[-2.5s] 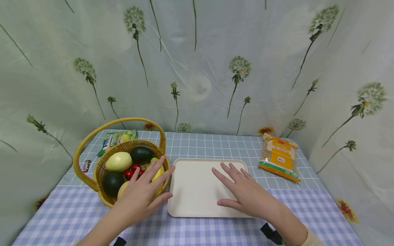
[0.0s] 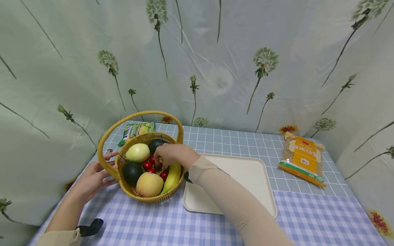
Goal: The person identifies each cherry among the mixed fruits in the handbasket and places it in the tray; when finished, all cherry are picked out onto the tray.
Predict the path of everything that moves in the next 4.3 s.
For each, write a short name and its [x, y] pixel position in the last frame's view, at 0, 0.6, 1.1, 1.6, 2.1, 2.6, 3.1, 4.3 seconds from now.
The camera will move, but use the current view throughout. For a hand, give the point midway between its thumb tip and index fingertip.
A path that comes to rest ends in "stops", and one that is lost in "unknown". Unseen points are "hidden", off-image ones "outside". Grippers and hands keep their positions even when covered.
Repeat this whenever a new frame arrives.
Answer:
red cherry: hidden hidden hidden hidden [183, 157] [197, 163] [195, 165] [195, 166]
right hand: [158, 169] [162, 170] [164, 170] [166, 165] [180, 161] [196, 166] stops

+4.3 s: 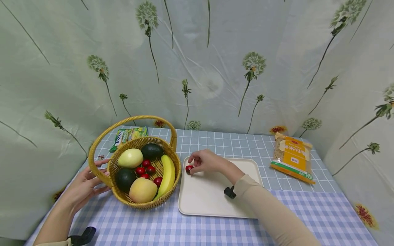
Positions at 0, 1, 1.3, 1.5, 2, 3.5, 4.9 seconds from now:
red cherry: [151, 170] [151, 170] [151, 170] [151, 170] hidden hidden [181, 157]
right hand: [188, 169] [158, 162] [148, 162] [144, 164] [142, 168] [148, 179] [178, 160]

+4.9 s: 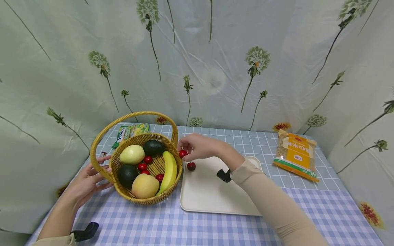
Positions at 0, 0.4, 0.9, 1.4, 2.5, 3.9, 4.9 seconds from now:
red cherry: [183, 154] [200, 159] [205, 165] stops
right hand: [180, 157] [197, 162] [201, 168] [200, 170] [187, 159] [149, 171] [155, 178]

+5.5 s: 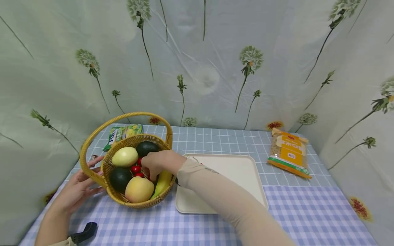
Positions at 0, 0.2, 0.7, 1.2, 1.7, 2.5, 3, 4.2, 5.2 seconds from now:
red cherry: hidden hidden [167, 161] [189, 158] [208, 161] [213, 167] [213, 168] [210, 167] [210, 167]
right hand: [149, 180] [148, 176] [164, 166] [186, 160] [206, 164] [210, 169] [211, 170] [200, 159] [137, 169]

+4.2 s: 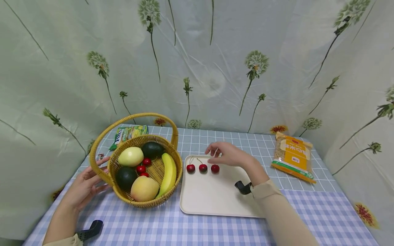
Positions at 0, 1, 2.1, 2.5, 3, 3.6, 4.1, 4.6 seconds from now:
red cherry: [144, 175] [144, 175] [145, 174] [147, 172] [151, 170] [168, 160] [188, 152] [213, 154]
right hand: [205, 160] [143, 168] [141, 177] [149, 180] [150, 175] [163, 164] [183, 157] [209, 158]

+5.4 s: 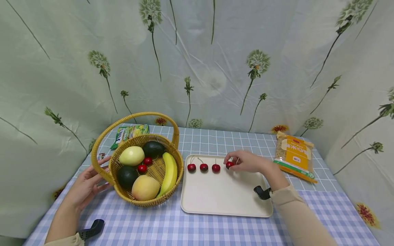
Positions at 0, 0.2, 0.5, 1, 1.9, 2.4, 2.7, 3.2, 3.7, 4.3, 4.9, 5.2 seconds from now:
right hand: [225, 168] [226, 170] [226, 170] [226, 171] [226, 170] [226, 165] [211, 157] [172, 157] [147, 159] [136, 164] [135, 169] [136, 171]

